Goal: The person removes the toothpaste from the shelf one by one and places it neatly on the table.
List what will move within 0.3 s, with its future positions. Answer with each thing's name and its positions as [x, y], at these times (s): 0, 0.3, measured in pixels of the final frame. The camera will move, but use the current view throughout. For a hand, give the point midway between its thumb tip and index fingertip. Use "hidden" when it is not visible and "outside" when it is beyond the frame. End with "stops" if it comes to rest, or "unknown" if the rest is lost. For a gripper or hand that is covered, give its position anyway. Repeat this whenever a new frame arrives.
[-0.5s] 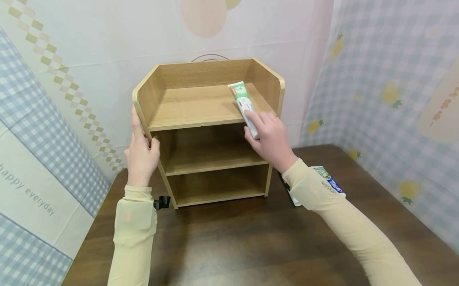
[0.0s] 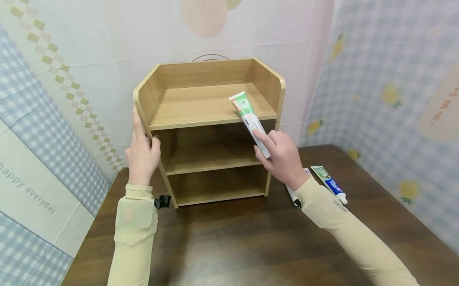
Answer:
green and white toothpaste tube: [252, 123] [258, 134]
right hand: [257, 139] [265, 150]

